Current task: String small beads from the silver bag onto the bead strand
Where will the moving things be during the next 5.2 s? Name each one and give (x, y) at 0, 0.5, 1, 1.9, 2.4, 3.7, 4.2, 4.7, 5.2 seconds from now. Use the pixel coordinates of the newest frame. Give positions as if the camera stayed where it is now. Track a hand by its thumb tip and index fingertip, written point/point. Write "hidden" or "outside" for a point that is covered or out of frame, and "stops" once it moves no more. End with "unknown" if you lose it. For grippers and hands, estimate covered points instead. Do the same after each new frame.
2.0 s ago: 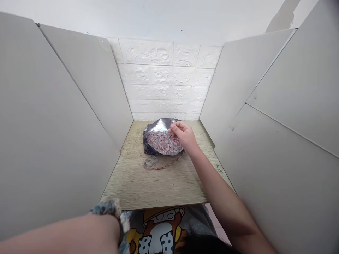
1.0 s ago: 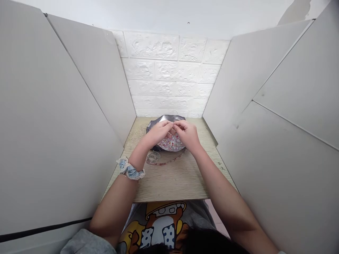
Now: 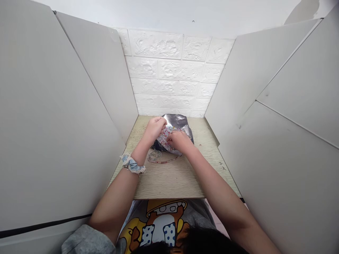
left hand: (167, 123)/(164, 126) (168, 123)/(166, 126) (171, 124)/(167, 130) (172, 125)/(171, 130) (173, 126)/(170, 131) (171, 127)/(170, 132) (166, 120)/(162, 123) (164, 118)/(162, 121) (172, 128)/(168, 132)
right hand: (171, 140)/(169, 143) (168, 142)/(169, 145) (174, 126)/(173, 126) (172, 126)/(173, 125) (171, 126)/(173, 125) (172, 128)/(171, 134) (171, 142)/(171, 146) (168, 143)/(169, 146) (175, 126)/(175, 126)

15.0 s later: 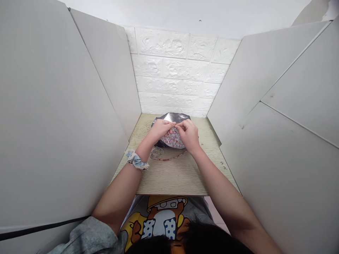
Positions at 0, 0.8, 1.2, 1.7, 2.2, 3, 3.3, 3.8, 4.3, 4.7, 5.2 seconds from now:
left hand: (177, 123)/(173, 131) (176, 123)/(173, 133) (175, 122)/(175, 128) (173, 122)/(172, 126) (169, 118)/(170, 121) (170, 118)/(171, 122) (172, 120)/(173, 124) (174, 120)/(174, 124) (174, 119)/(174, 123) (175, 120)/(173, 127) (177, 121)/(174, 128)
right hand: (177, 126)/(177, 129) (176, 126)/(177, 130) (177, 125)/(175, 129) (180, 126)/(178, 128) (176, 138)/(171, 139) (173, 138)/(172, 142) (173, 138)/(172, 141) (174, 138)/(173, 140) (182, 120)/(180, 120) (179, 122)/(175, 121) (178, 123)/(176, 121)

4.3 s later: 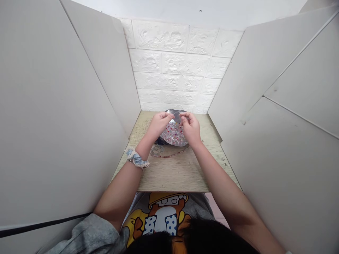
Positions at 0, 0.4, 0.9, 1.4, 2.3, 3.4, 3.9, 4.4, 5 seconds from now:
small bead: (180, 115) (176, 117) (176, 118) (176, 118) (177, 118) (177, 117) (176, 118) (176, 118) (176, 121)
left hand: (174, 116)/(174, 120) (175, 117)/(173, 124) (176, 118)/(174, 125) (177, 117)/(175, 125) (177, 117)/(178, 123) (176, 117)/(177, 122) (177, 117)/(178, 123) (178, 119)/(177, 124) (176, 120)/(174, 127)
right hand: (182, 117)/(180, 117) (179, 119)/(175, 117) (178, 120)/(176, 118) (179, 120)/(176, 120) (181, 119)/(177, 120) (181, 119)/(176, 118) (179, 120)/(175, 119) (178, 121)/(176, 120) (176, 123)/(176, 122)

